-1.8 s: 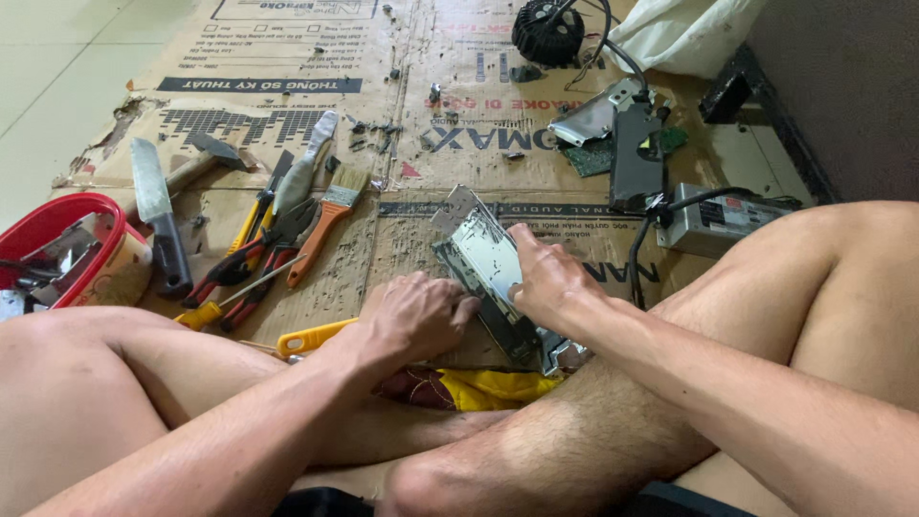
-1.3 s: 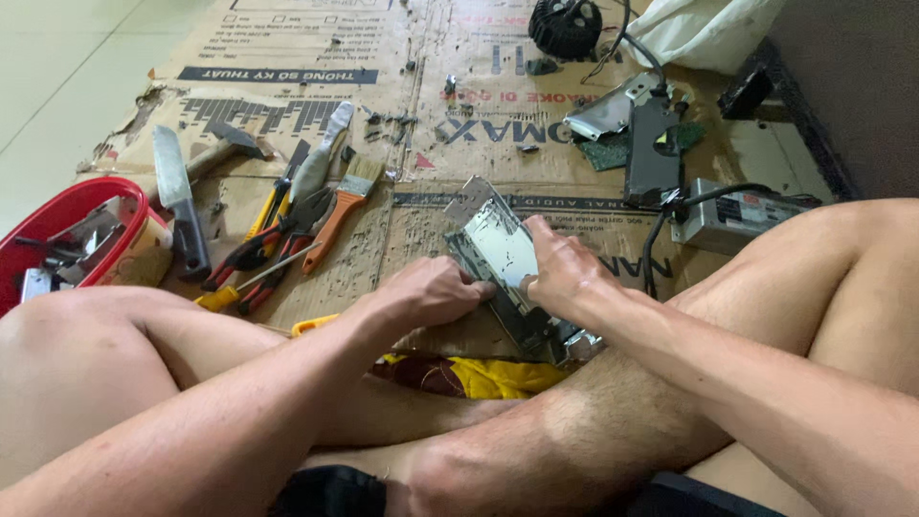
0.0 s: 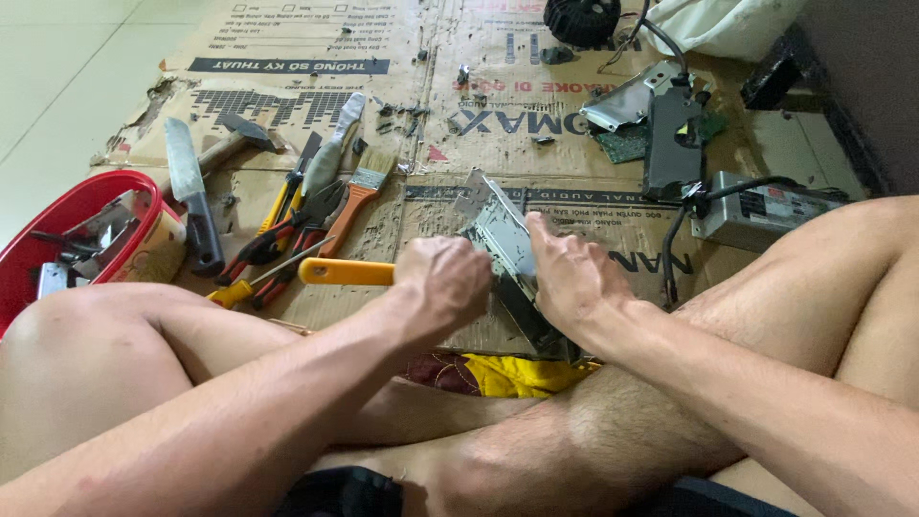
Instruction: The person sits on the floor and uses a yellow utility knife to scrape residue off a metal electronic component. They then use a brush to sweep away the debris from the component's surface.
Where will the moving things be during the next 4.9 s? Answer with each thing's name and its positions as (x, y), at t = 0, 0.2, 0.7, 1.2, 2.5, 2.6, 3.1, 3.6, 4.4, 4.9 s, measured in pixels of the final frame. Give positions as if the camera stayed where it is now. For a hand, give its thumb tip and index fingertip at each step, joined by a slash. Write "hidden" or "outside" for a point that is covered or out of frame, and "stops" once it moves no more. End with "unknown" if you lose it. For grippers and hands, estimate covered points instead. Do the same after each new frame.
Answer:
yellow utility knife: (379, 274) (365, 261) (371, 277) (381, 266) (358, 261) (362, 257) (365, 270) (363, 282) (366, 285) (373, 304)
left hand: (465, 282)/(456, 294) (439, 266)/(435, 275) (451, 279)/(443, 283) (453, 270)/(445, 279) (446, 244)/(433, 258) (449, 246)/(434, 255) (431, 254)/(434, 268) (444, 262)/(440, 280) (438, 246)/(441, 258) (445, 256)/(445, 273)
right hand: (565, 276)/(539, 221) (558, 282)/(532, 233) (548, 289)/(532, 229) (557, 280)/(533, 229) (556, 276)/(525, 231) (555, 278)/(524, 230) (554, 284)/(524, 239) (559, 277)/(533, 230) (545, 276)/(525, 235) (541, 280)/(531, 234)

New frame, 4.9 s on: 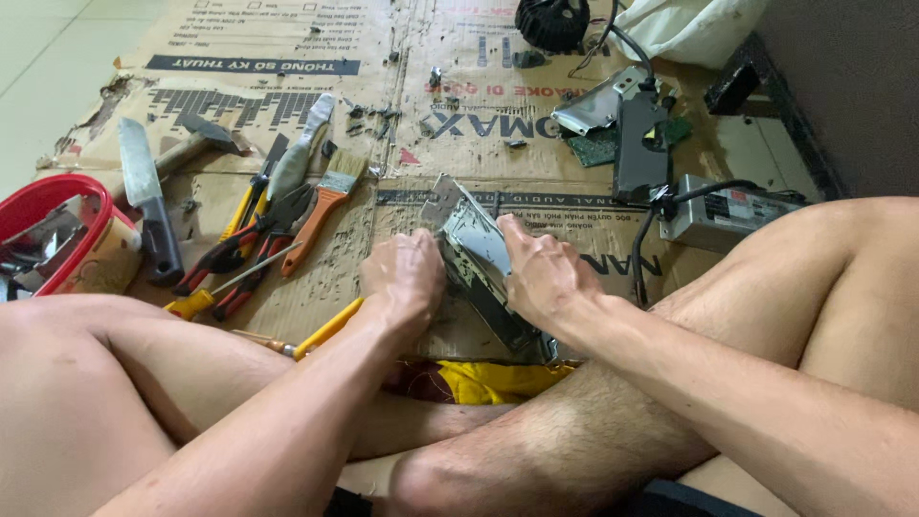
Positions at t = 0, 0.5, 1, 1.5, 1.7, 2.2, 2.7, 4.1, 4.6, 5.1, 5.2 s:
yellow utility knife: (349, 312) (335, 279) (348, 278) (359, 295) (348, 294) (355, 292) (351, 281) (329, 269) (307, 272) (321, 295) (329, 295)
left hand: (422, 261)/(423, 279) (415, 246)/(413, 256) (425, 256)/(422, 268) (444, 269)/(442, 285) (430, 251)/(428, 262) (433, 258)/(427, 273) (436, 261)/(428, 271) (408, 236)/(404, 245) (405, 260)/(392, 275) (403, 255)/(400, 271) (406, 263)/(402, 270)

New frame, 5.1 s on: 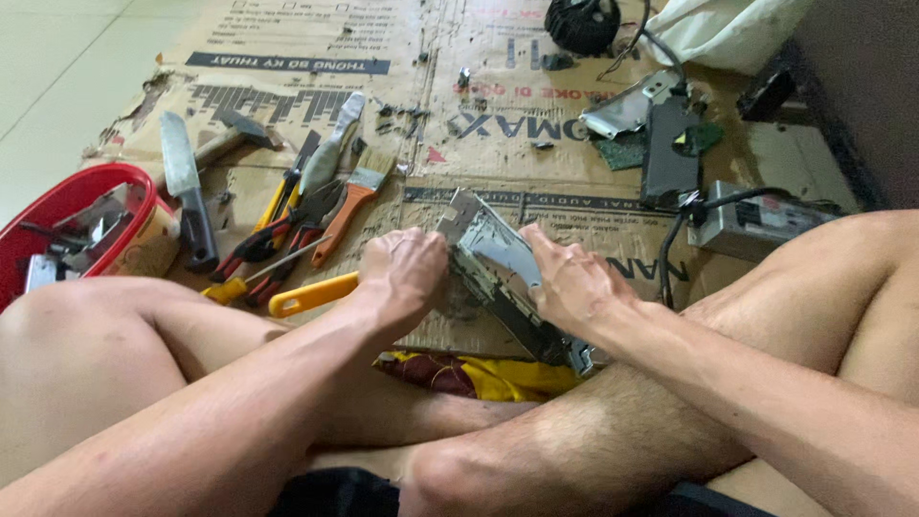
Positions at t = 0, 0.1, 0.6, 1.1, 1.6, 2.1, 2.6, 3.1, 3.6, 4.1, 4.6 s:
yellow utility knife: (346, 286) (353, 286) (358, 287) (356, 281) (353, 275) (365, 290) (360, 291) (361, 319) (357, 299) stops
left hand: (427, 250)/(423, 266) (429, 258)/(425, 265) (434, 261)/(428, 275) (431, 262)/(425, 272) (424, 259)/(420, 270) (435, 263)/(429, 273) (434, 264)/(431, 280) (448, 273)/(441, 282) (431, 265)/(427, 281) (437, 264)/(436, 283) (437, 264)/(438, 272)
right hand: (532, 293)/(525, 236) (533, 294)/(525, 239) (542, 292)/(528, 230) (542, 284)/(526, 230) (548, 290)/(526, 235) (553, 285)/(526, 222) (560, 290)/(529, 225) (556, 289)/(527, 230) (547, 291)/(521, 228) (538, 287)/(520, 242) (537, 289)/(526, 240)

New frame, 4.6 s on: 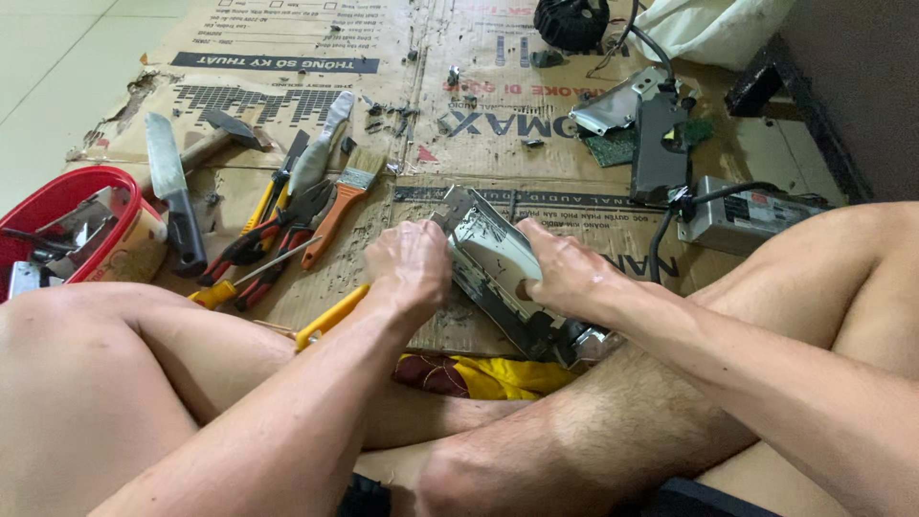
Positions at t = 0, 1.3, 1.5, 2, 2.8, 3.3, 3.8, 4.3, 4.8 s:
silver metal electronic casing: (511, 274) (547, 261) (546, 252) (550, 252) (547, 252) (548, 251) (550, 247) (551, 249) (555, 239)
yellow utility knife: (355, 297) (288, 324) stops
orange-handled paintbrush: (345, 200) (370, 186) (496, 227) (473, 204) (474, 184) (440, 190) (472, 200) (498, 190) (430, 166)
left hand: (429, 264)/(429, 272) (379, 216)/(369, 211) (488, 229)/(481, 252) (482, 207)/(480, 215) (474, 194)/(477, 154) (431, 204)/(435, 214) (450, 212)/(448, 214) (489, 204)/(497, 207) (447, 188)/(449, 216)
right hand: (528, 287)/(518, 238) (585, 274)/(566, 253) (587, 269)/(575, 250) (577, 256)/(569, 241) (595, 264)/(575, 257) (593, 260)/(591, 244) (588, 253)/(590, 243) (589, 261)/(574, 241) (588, 258)/(579, 241)

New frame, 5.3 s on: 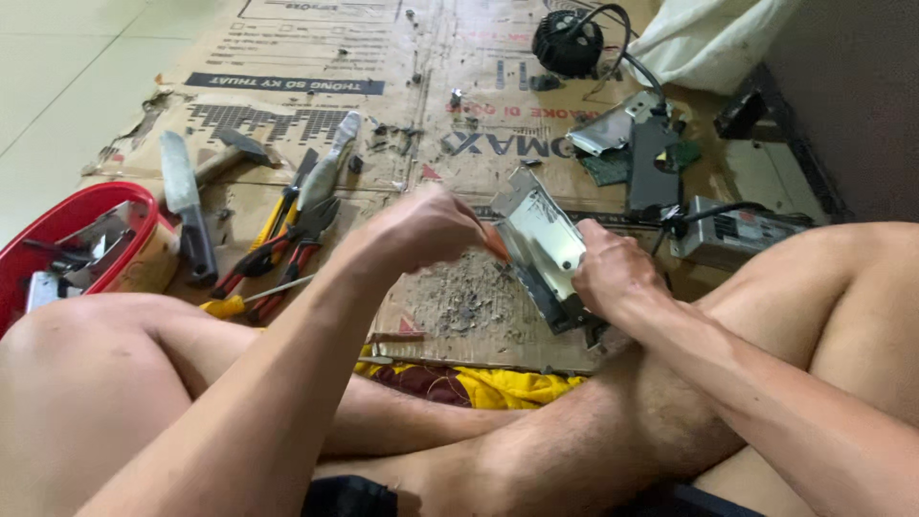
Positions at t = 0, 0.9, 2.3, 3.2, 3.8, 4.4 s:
silver metal electronic casing: (549, 253) (558, 257) (540, 269) (530, 289) stops
yellow utility knife: (376, 337) (376, 337) (376, 337) (376, 337) (312, 297) (334, 291)
orange-handled paintbrush: (488, 237) (421, 192) (405, 215) stops
red and yellow screwdriver: (234, 303) (234, 303) (240, 303) (277, 286) stops
left hand: (483, 240)/(487, 250) (428, 204)/(437, 213) (350, 296)/(335, 266) (396, 325)/(387, 310) (426, 296)/(419, 308) (423, 288)/(433, 294)
right hand: (587, 267)/(577, 251) (596, 266)/(590, 248) (504, 314)/(535, 216) (483, 342)/(498, 242) stops

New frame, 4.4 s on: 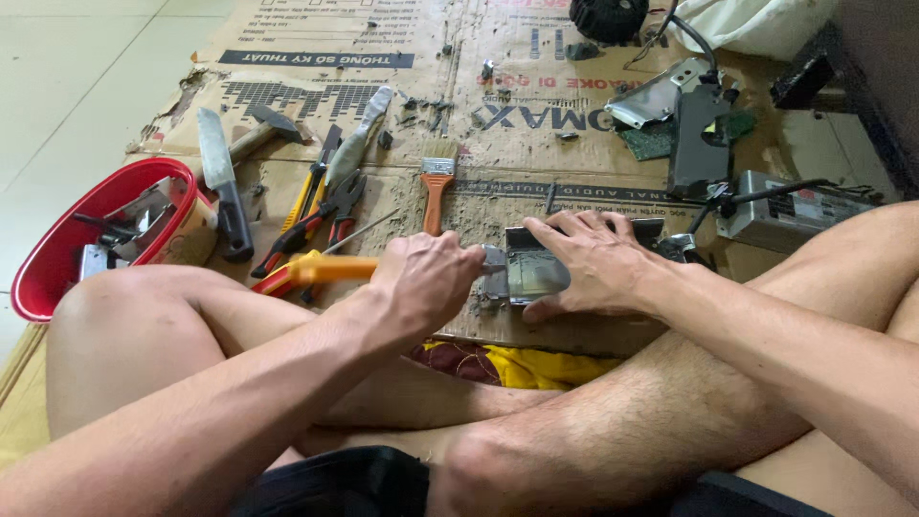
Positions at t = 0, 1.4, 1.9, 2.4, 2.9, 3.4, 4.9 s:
silver metal electronic casing: (566, 269) (564, 258) (563, 255) (568, 249) (556, 250) (555, 246) (549, 251)
yellow utility knife: (365, 267) (384, 276) (361, 293) (374, 297) (381, 282) (396, 256) (397, 296)
left hand: (454, 265)/(463, 272) (475, 257)/(474, 284) (475, 240)/(461, 240) (474, 265)/(474, 278) (470, 244)/(466, 256) (461, 238)/(456, 245) (476, 245)/(471, 260)
right hand: (515, 322)/(525, 219) (515, 280)/(527, 208) (577, 233)/(584, 238) (589, 255)/(596, 235) (576, 257)/(590, 239) (577, 260)/(589, 239) (584, 262)/(589, 231)

